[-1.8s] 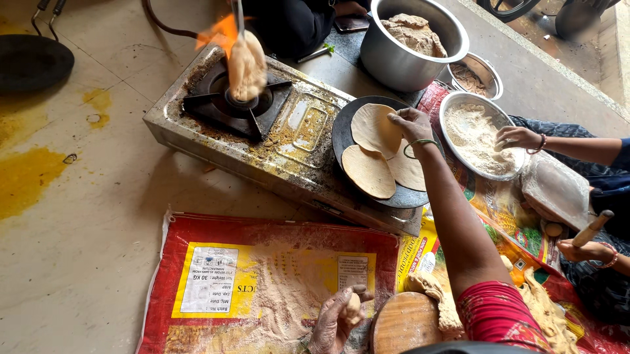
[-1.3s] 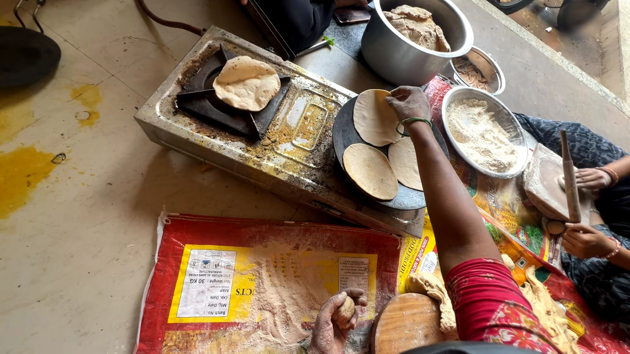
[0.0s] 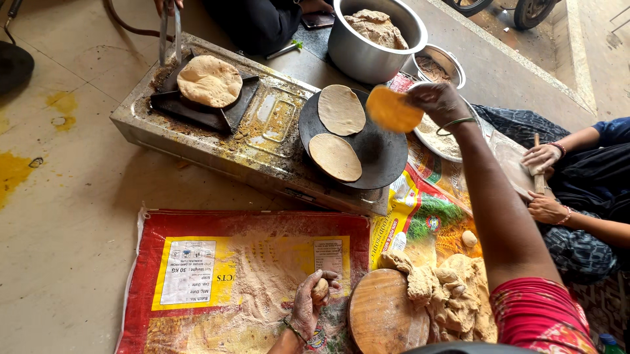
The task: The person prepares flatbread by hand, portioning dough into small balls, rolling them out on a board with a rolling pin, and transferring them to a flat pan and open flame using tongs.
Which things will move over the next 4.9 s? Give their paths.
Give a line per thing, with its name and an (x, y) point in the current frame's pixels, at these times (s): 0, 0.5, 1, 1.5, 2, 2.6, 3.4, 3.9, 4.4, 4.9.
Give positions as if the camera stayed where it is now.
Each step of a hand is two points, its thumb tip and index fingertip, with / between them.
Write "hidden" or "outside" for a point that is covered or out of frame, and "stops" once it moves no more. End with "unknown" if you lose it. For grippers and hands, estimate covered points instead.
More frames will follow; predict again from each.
round flatbread: (335, 157) (335, 157) (334, 157) (339, 128) (216, 90) stops
round flatbread: (394, 108) (381, 145) stops
small dough ball: (320, 289) (319, 289) (321, 290) (329, 295) (323, 291) (386, 348) outside outside outside (397, 352)
left hand: (318, 271)/(334, 275) (318, 272)/(333, 278) (324, 273)/(321, 292) (338, 280)/(346, 289) (324, 269)/(332, 285) (394, 345)/(397, 291) outside/(516, 331) (449, 339)/(467, 294) outside/(431, 288) (372, 349)/(426, 329)
right hand: (409, 105)/(405, 97) (396, 164)/(393, 158) (346, 187)/(349, 165) (356, 117)/(353, 110) (368, 182)/(366, 178) (432, 345)/(399, 280) outside/(551, 335) outside outside/(505, 349) (409, 338)/(418, 286)

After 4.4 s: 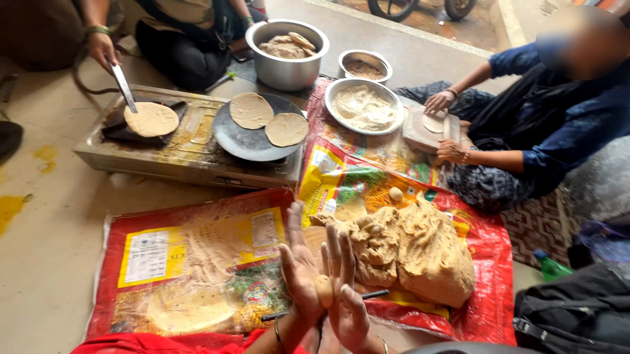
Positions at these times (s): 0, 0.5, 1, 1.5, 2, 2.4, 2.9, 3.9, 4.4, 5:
small dough ball: (324, 290) (323, 285) (286, 294) (275, 289) (285, 295) (294, 300) (306, 307) (384, 161) stops
small dough ball: (396, 194) (396, 194) (396, 194) (396, 194) (396, 194) (396, 194) (396, 194) (394, 199) (408, 161) (408, 161)
round wooden rolling board: (317, 251) (317, 251) (317, 251) (317, 251) (317, 251) (317, 251) (317, 251) (317, 251) (317, 251) (312, 265)
ragged lump of dough: (371, 244) (371, 244) (371, 244) (371, 244) (371, 244) (371, 244) (371, 244) (371, 244) (371, 244) (357, 240)
left hand: (280, 249)/(294, 209) (268, 269)/(311, 248) (247, 259)/(254, 281) (260, 272)/(268, 266) (287, 275)/(300, 253) (282, 271)/(304, 246) (274, 263)/(306, 253) (329, 274)/(311, 243) (331, 273)/(314, 240) (326, 273)/(307, 240)
right hand: (344, 293)/(341, 235) (308, 262)/(322, 227) (286, 294)/(289, 284) (335, 248)/(345, 226) (280, 302)/(266, 261) (292, 304)/(258, 270) (322, 254)/(288, 231) (388, 203)/(397, 197) (352, 188)/(356, 183) (323, 234)/(327, 220)

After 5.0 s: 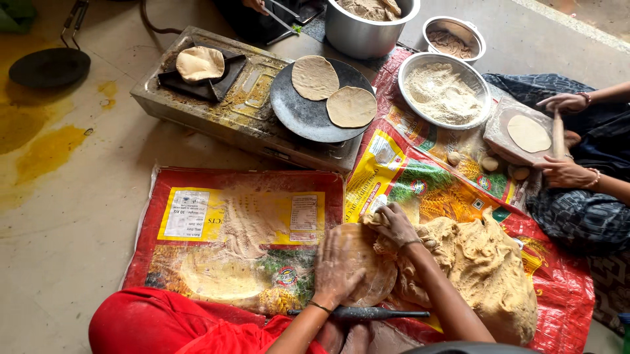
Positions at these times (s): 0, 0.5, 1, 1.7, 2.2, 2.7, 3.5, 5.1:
oval flatbread: (315, 78) (315, 78) (315, 78) (315, 78) (315, 78) (315, 78) (315, 78) (355, 27)
pale round flatbread: (529, 133) (529, 133) (529, 133) (529, 133) (529, 133) (529, 133) (309, 113) (319, 113)
round wooden rolling board: (356, 265) (357, 267) (358, 268) (341, 258) (343, 263) (343, 265) (354, 249) (354, 249)
ragged lump of dough: (408, 246) (403, 246) (411, 236) (409, 241) (420, 235) stops
left hand: (367, 273)/(354, 234) (333, 264)/(320, 250) (329, 266)/(320, 253) (312, 271)/(302, 261) (312, 284)/(301, 279) (317, 284)/(310, 286) (327, 285)/(323, 284) unknown
right hand: (371, 227)/(377, 213) (369, 228)/(379, 204) (401, 218)/(404, 209) (416, 214)/(427, 213) (346, 230)/(347, 227) (275, 177)/(266, 169) (302, 133)/(306, 132) (369, 10)/(369, 4)

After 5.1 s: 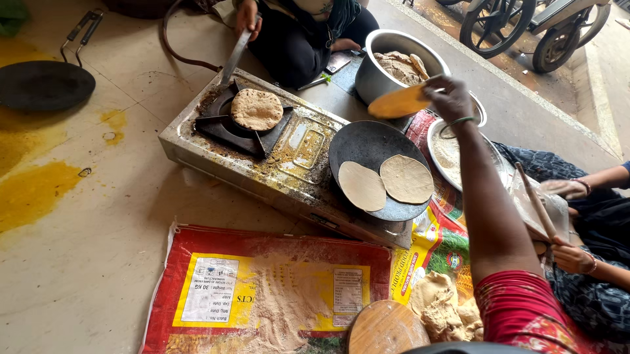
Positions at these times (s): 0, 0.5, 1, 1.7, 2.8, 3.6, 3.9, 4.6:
oval flatbread: (401, 101) (380, 131) (366, 146) (366, 146) hidden hidden hidden hidden
round flatbread: (406, 179) (406, 179) (411, 185) (420, 157) hidden hidden hidden hidden
right hand: (423, 91)/(423, 85) (366, 137)/(366, 134) (381, 155)/(389, 140) (434, 167)/(440, 170) outside/(354, 348) (277, 326)/(283, 321) (279, 329)/(285, 320) (383, 342)/(379, 336)

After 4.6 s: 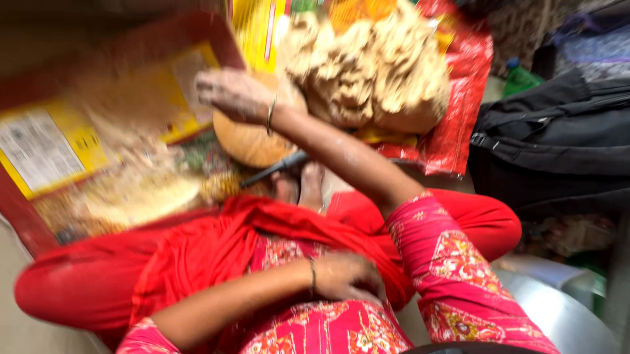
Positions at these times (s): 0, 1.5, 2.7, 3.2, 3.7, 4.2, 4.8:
small dough ball: hidden hidden (283, 145) (340, 152) (333, 163) (340, 160) (319, 170)
left hand: (378, 311)/(379, 303) (382, 198)/(366, 193) (267, 120)/(287, 132) (325, 130)/(310, 98) (289, 125)/(327, 83) (280, 154)/(310, 87) (280, 163)/(268, 43)
right hand: (212, 105)/(205, 101) (358, 78)/(369, 59) (275, 170)/(262, 118) (385, 156)/(348, 97) (391, 134)/(376, 61) (354, 126)/(346, 64) (354, 164)/(351, 77)

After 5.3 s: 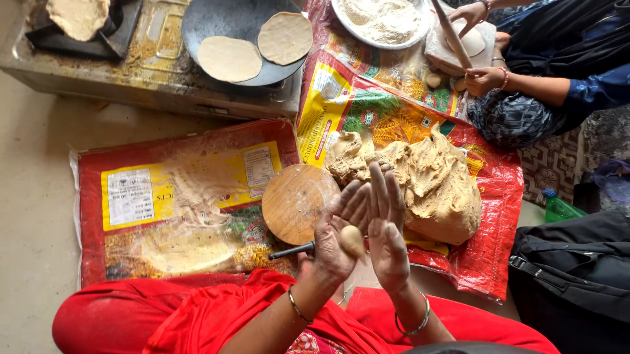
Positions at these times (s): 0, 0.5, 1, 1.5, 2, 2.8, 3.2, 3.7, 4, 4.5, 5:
round flatbread: (285, 37) (285, 37) (285, 37) (285, 37) (282, 35) (204, 7) stops
pale round flatbread: (229, 58) (229, 58) (229, 58) (229, 58) (229, 58) (236, 66) (238, 63) (268, 21) (267, 28) stops
small raw flatbread: (469, 40) (469, 40) (469, 40) (469, 40) (469, 40) (469, 40) (469, 40) (469, 40) (469, 40) (469, 40) (365, 105)
small dough ball: (351, 241) (379, 187) (406, 136) (430, 89) stops
left hand: (335, 199)/(357, 183) (323, 212)/(360, 198) (263, 186)/(298, 167) (311, 194)/(290, 166) (313, 198)/(293, 168) (318, 199)/(297, 168) (318, 200)/(298, 169) (317, 198)/(297, 166) (314, 194)/(296, 167) (315, 199)/(301, 170) (316, 198)/(303, 168)
right hand: (389, 230)/(392, 176) (323, 315)/(299, 272) (330, 229)/(321, 215) (329, 59)/(334, 49) (287, 15)/(293, 9) (239, 55)/(246, 46) (242, 45)/(241, 39) (262, 41)/(262, 43) (305, 62)/(305, 59) (394, 123)/(398, 121) (380, 94)/(383, 92)

